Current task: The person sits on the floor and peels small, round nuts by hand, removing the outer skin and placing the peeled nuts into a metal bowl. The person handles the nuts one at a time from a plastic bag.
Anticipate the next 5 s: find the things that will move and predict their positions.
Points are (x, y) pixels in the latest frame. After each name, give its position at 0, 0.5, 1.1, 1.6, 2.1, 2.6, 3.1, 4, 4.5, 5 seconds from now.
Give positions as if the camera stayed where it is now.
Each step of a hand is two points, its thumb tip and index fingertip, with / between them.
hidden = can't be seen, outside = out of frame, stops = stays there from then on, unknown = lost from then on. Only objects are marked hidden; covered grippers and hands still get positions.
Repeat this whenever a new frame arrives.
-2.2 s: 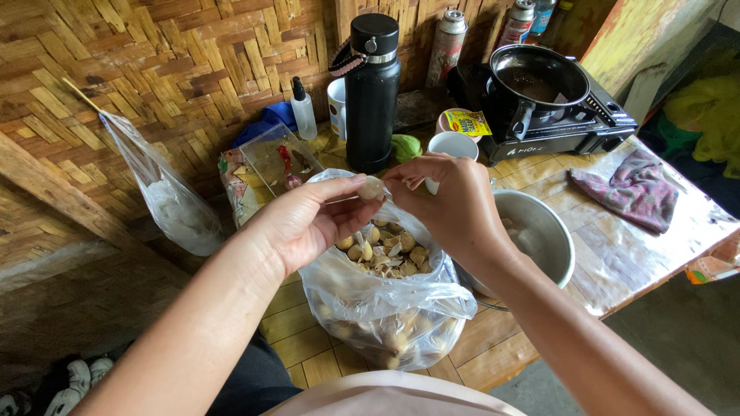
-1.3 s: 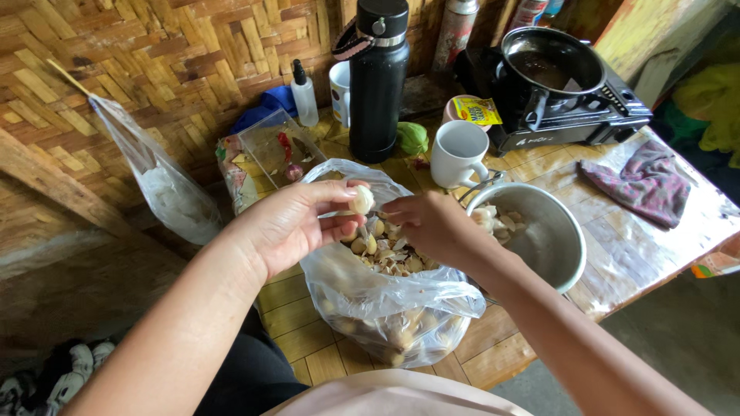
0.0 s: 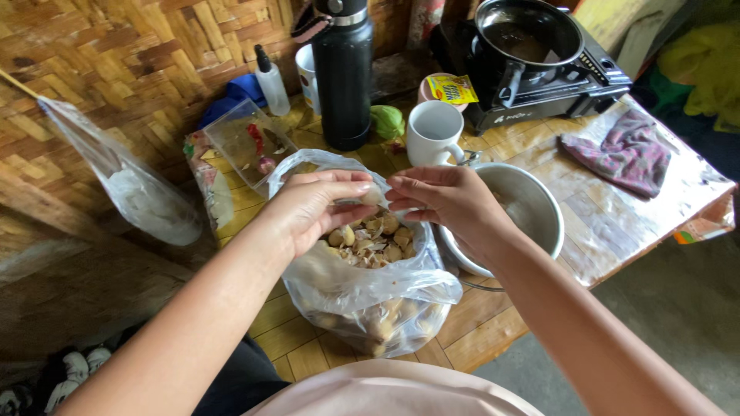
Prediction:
peeled whitish round nut: (370, 194) (448, 193) (457, 191) (454, 191) (455, 191) (451, 191) (442, 194) (444, 202) (448, 197) (450, 193)
left hand: (362, 184)/(366, 181) (445, 184)/(443, 184) (455, 185)/(455, 182) (452, 173)/(456, 181) (460, 179)/(461, 182) (455, 175)/(455, 180) (445, 176)/(447, 182) (443, 203)/(449, 193) (442, 185)/(447, 191) (446, 182)/(451, 186)
right hand: (404, 182)/(393, 186) (462, 194)/(453, 184) (481, 184)/(468, 181) (479, 177)/(469, 177) (475, 185)/(470, 179) (504, 181)/(496, 180) (485, 174)/(479, 172) (476, 188)/(475, 179) (478, 193)/(476, 189) (459, 198)/(460, 193)

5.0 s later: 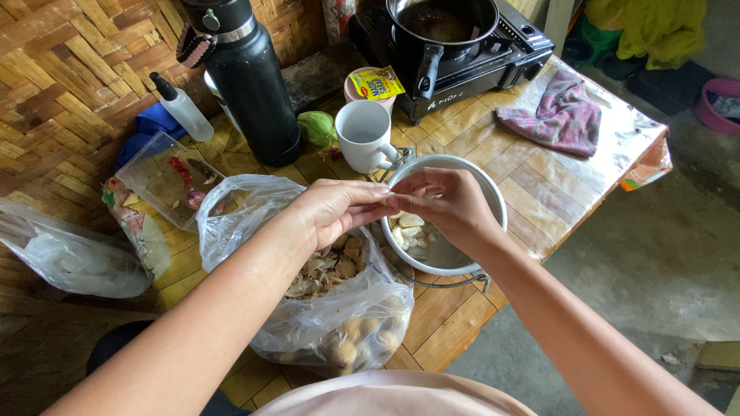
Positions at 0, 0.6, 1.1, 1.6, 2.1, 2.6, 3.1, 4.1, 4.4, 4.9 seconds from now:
peeled whitish round nut: (387, 198) (391, 193) (379, 195) (365, 187) (348, 181) (320, 186) (319, 189) (308, 185) (313, 194) (328, 189)
left hand: (381, 187)/(388, 189) (380, 186)/(386, 189) (373, 191)/(379, 185) (355, 186)/(365, 180) (333, 175)/(348, 174) (313, 184)/(315, 176) (311, 190)/(315, 180) (304, 186)/(308, 180) (300, 184)/(312, 185) (313, 185)/(321, 187)
right hand: (394, 203)/(398, 196) (407, 191)/(401, 183) (416, 181)/(420, 176) (374, 193)/(367, 179) (355, 178)/(352, 170) (331, 194)/(338, 178) (333, 195)/(335, 179) (328, 195)/(325, 185) (313, 199)/(319, 192) (342, 184)/(335, 189)

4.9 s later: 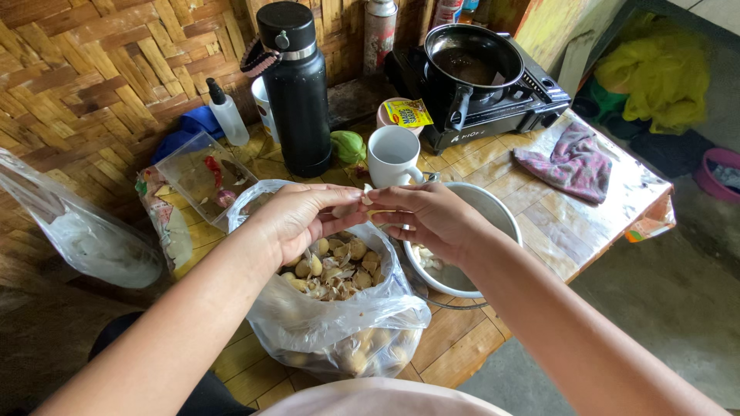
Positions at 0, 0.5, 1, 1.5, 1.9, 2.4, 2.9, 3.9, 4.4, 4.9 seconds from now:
peeled whitish round nut: (365, 198) (356, 205) (353, 202) (347, 204) (347, 194) (349, 198) (349, 202) (343, 201) (341, 212) (309, 216)
left hand: (353, 192)/(359, 196) (350, 206)/(362, 200) (346, 204)/(361, 197) (342, 205)/(352, 193) (334, 190)/(348, 188) (331, 189)/(346, 191) (334, 194)/(348, 195) (324, 192)/(339, 193) (327, 203)/(340, 203) (297, 205)/(307, 210)
right hand: (380, 194)/(371, 198) (431, 211)/(437, 209) (389, 197)/(383, 190) (362, 206)/(358, 195) (357, 197)/(353, 184) (352, 200)/(357, 191) (355, 198)/(353, 188) (359, 196)/(354, 186) (355, 213)/(356, 204) (358, 248)/(351, 245)

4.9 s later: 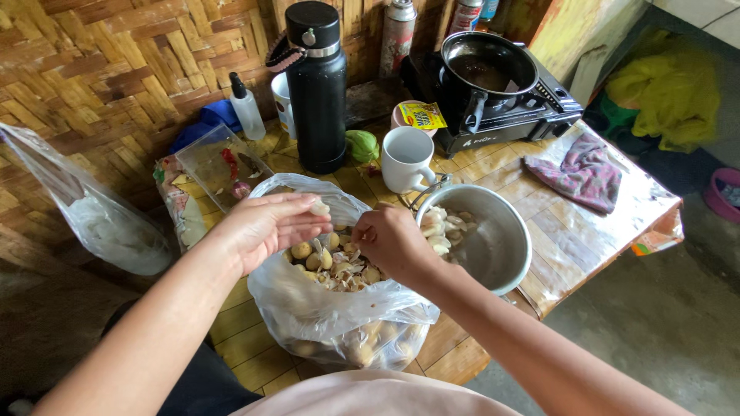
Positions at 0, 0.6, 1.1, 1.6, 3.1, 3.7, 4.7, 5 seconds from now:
peeled whitish round nut: (319, 209) (335, 215) (319, 226) (309, 224) (380, 196) (470, 195) hidden hidden
left hand: (309, 197)/(318, 203) (322, 210)/(326, 212) (300, 220)/(307, 226) (289, 225)/(298, 230) (301, 226)/(305, 226) (314, 256)/(307, 237) (289, 259)/(295, 249) (294, 249)/(295, 240)
right hand: (365, 243)/(359, 240) (348, 222)/(345, 204) (332, 228)/(332, 225) (321, 218)/(316, 218) (393, 191)/(388, 192) (467, 196)/(468, 186) (367, 224)/(364, 212) (348, 236)/(350, 237)

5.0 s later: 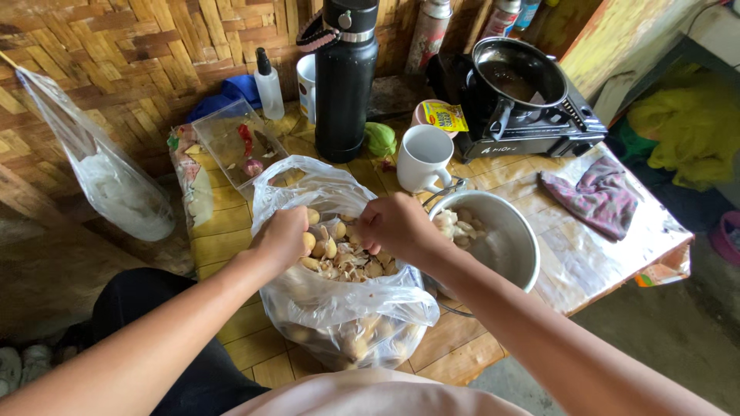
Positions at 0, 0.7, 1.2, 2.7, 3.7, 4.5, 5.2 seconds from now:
tan round nut with skin: (310, 216) (338, 199) (352, 206) (340, 192) (347, 187) (349, 191) (339, 211)
left hand: (302, 236)/(304, 227) (336, 209)/(337, 185) (325, 204)/(317, 209) (345, 209)/(347, 178) (348, 199)/(356, 171) (348, 203)/(360, 177) (335, 195)/(340, 199)
right hand: (360, 231)/(361, 232) (366, 189)/(354, 197) (365, 204)/(362, 197) (359, 195)/(362, 184) (360, 195)/(366, 188) (373, 189)/(367, 191) (365, 206)/(359, 209)

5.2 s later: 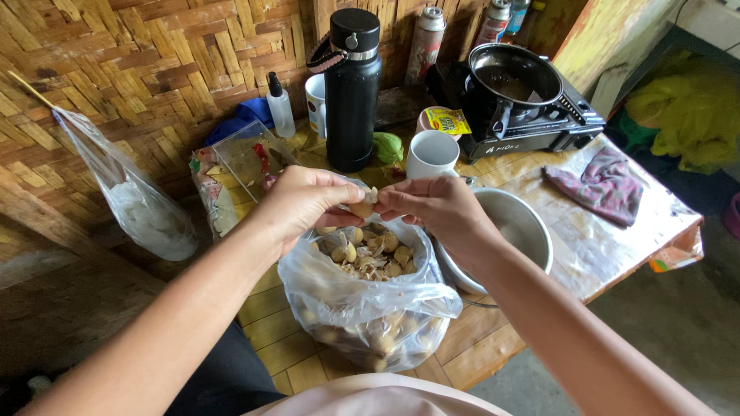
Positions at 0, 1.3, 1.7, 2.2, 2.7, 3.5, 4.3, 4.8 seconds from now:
tan round nut with skin: (363, 206) (355, 216) (355, 220) (350, 208) (348, 203) (358, 205) stops
left hand: (359, 190)/(363, 194) (355, 213)/(348, 210) (357, 217)/(355, 213) (348, 201)/(345, 200) (348, 198)/(354, 196) (359, 203)/(364, 198) (358, 202)/(362, 200) (359, 199)/(364, 194)
right hand: (388, 198)/(381, 202) (361, 221)/(374, 218) (361, 231)/(371, 221) (359, 213)/(371, 212) (353, 210)/(364, 207) (366, 213)/(378, 208) (365, 214)/(374, 206) (364, 209)/(374, 203)

